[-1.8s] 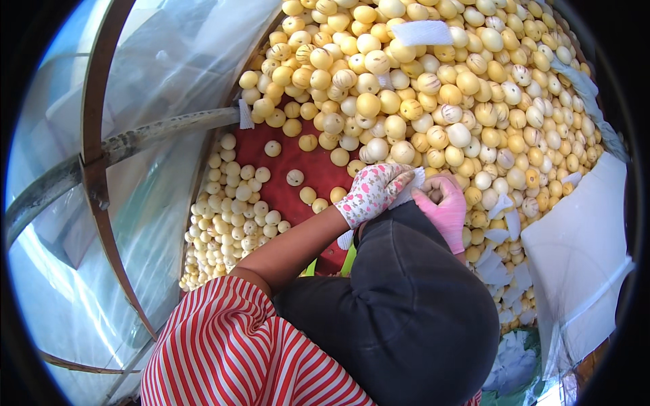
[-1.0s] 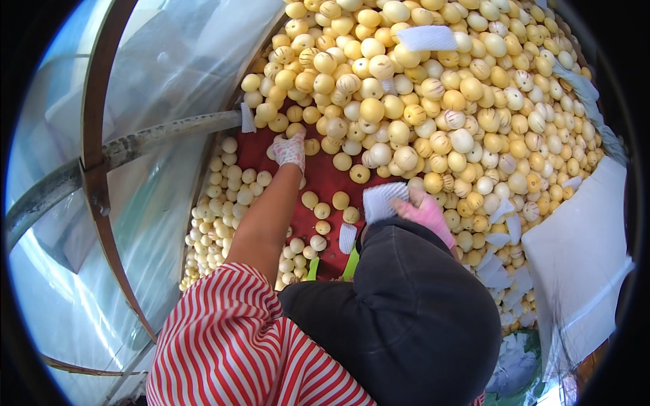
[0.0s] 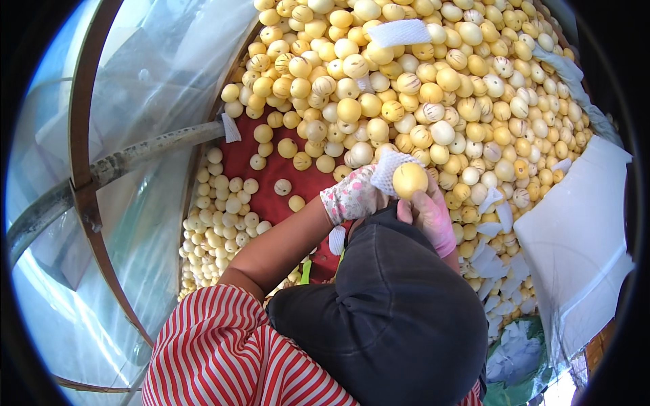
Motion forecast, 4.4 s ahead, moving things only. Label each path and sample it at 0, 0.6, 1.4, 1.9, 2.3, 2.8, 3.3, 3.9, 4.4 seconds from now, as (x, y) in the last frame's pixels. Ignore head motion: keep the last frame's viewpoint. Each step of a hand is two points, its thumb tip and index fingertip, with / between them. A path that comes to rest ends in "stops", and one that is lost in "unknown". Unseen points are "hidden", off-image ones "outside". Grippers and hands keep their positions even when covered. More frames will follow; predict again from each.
white foam net sleeve: (391, 170) (595, 233) hidden hidden hidden hidden hidden hidden hidden
yellow pepino melon: (409, 181) (596, 226) hidden hidden hidden hidden hidden hidden hidden
white foam net sleeve: hidden (423, 227) (441, 212) (428, 196) (402, 221) (393, 149) (403, 175) (507, 195) hidden
yellow striped pepino melon: hidden hidden hidden hidden hidden (377, 169) (408, 195) (506, 199) hidden
left hand: (393, 186)/(404, 182) (404, 191)/(404, 180) (436, 214)/(435, 208) (432, 193)/(425, 179) (290, 102)/(283, 77) (374, 175)/(368, 148) (391, 187)/(405, 171) (436, 233)/(433, 222) (426, 205)/(424, 198)
right hand: (418, 189)/(407, 167) (599, 252)/(599, 215) (474, 240)/(490, 230) (428, 209)/(431, 204) (402, 230)/(397, 212) (373, 197)/(389, 159) (412, 208)/(408, 174) (496, 212)/(526, 187) (567, 304)/(573, 294)

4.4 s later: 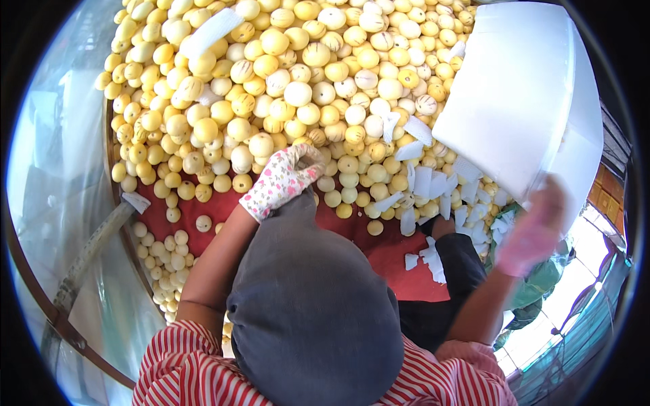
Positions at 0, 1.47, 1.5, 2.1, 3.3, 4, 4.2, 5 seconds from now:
white foam net sleeve: hidden (340, 228) (340, 229) (354, 157) hidden hidden hidden hidden
left hand: (321, 169)/(319, 163) (343, 137)/(345, 126) (344, 136)/(346, 125) (325, 157)/(332, 147) (324, 180)/(323, 170) unknown
right hand: (536, 189)/(539, 175) (335, 234)/(332, 230) (335, 235)/(331, 232) (340, 172)/(344, 159) (526, 202)/(538, 193) (438, 272)/(450, 263) (442, 327)/(453, 328) (407, 341)/(420, 344)

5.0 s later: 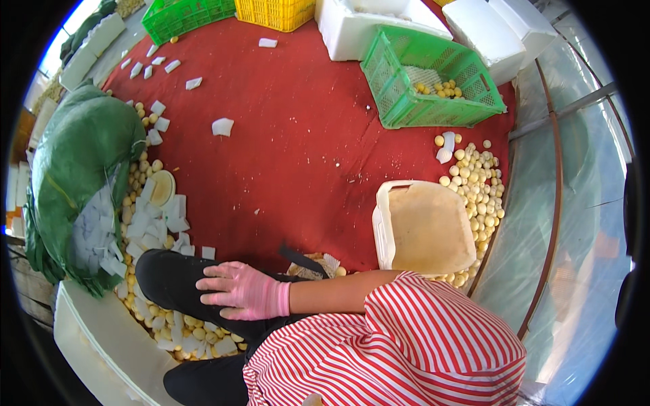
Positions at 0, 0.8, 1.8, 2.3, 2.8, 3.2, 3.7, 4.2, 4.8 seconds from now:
right hand: (226, 314)/(207, 300) (227, 324)/(202, 312) (153, 334)/(153, 322) (237, 255)/(243, 239) (359, 250)/(372, 254) (303, 124)/(309, 145) (344, 77)/(343, 96) (390, 24)/(390, 35) outside/(335, 7)

